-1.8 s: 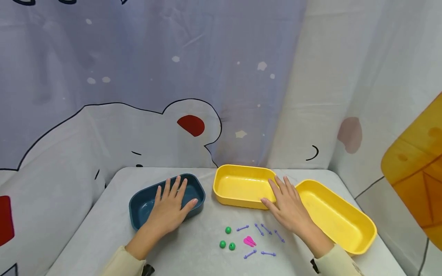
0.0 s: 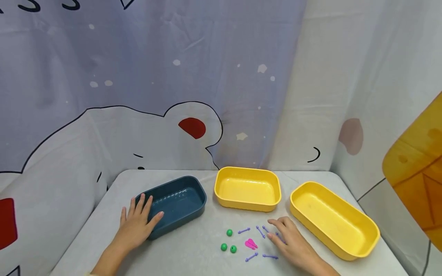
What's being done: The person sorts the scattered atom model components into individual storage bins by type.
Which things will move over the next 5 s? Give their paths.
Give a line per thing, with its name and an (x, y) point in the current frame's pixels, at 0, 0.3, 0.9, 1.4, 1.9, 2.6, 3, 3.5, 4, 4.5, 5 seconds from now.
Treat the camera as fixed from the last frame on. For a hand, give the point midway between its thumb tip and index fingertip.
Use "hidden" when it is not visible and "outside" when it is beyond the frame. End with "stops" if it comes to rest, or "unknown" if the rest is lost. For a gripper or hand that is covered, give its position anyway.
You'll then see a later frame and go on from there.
pink teardrop-shaped piece: (253, 243) (253, 243) (253, 243) (253, 243) (251, 242) (251, 240) (248, 228) (239, 217) (228, 209) (217, 199) (204, 193)
right hand: (264, 226) (260, 232) (254, 241) (252, 244) (252, 244) (254, 240) (251, 227) (241, 217) (230, 209) (217, 200) (206, 194)

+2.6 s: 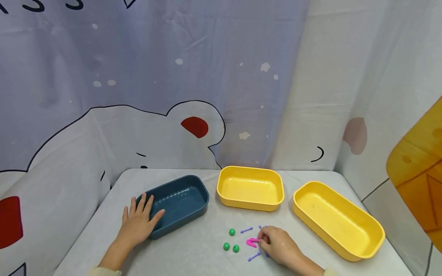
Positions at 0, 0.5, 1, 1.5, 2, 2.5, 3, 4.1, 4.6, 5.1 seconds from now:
pink teardrop-shaped piece: (253, 240) (251, 227) (241, 216) (230, 209) (219, 198) (206, 192) (198, 187) (184, 201) stops
right hand: (256, 240) (254, 227) (244, 216) (233, 209) (219, 199) (208, 193) (200, 188) (190, 182) (199, 185) (215, 194)

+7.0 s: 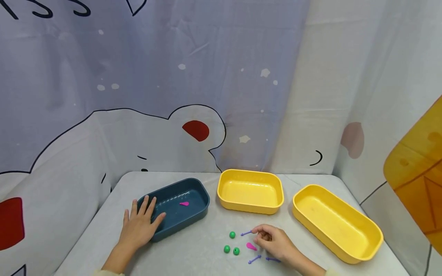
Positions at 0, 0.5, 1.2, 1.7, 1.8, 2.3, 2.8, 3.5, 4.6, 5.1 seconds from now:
pink teardrop-shaped piece: (251, 246) (251, 246) (251, 246) (251, 246) (251, 246) (250, 248) (250, 249) (242, 234) (216, 206) (202, 199)
right hand: (250, 234) (253, 240) (252, 246) (251, 247) (252, 247) (252, 247) (251, 248) (244, 233) (218, 205) (203, 198)

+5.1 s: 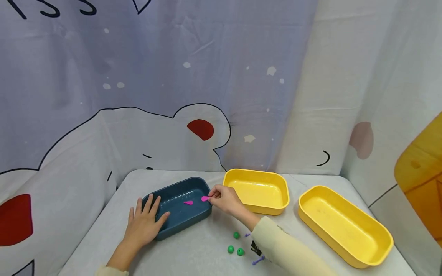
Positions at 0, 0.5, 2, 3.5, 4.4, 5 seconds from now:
pink teardrop-shaped piece: (206, 199) (197, 191) (197, 202) stops
right hand: (207, 197) (199, 190) (205, 184) (244, 193) (272, 211) (284, 226)

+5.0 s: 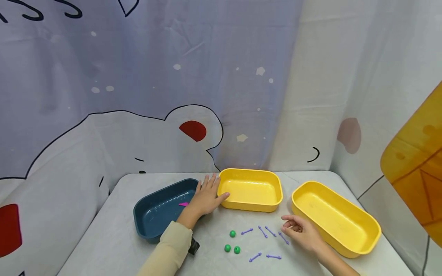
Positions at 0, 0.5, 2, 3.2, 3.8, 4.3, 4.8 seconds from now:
purple connector stick: (284, 238) (284, 238) (280, 238) (276, 217) (267, 198) (258, 186) (255, 178)
right hand: (278, 222) (282, 231) (282, 238) (275, 218) (267, 200) (260, 187) (256, 178)

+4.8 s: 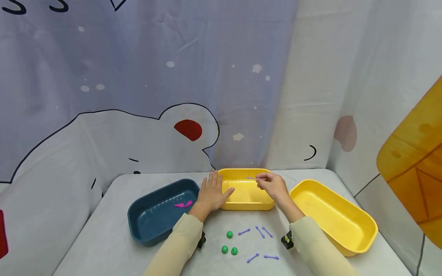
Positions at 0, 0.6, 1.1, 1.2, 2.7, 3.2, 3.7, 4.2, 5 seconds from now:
right hand: (253, 177) (248, 172) (252, 174) (253, 175) (267, 220) (267, 229) (266, 233) (266, 235) (271, 230)

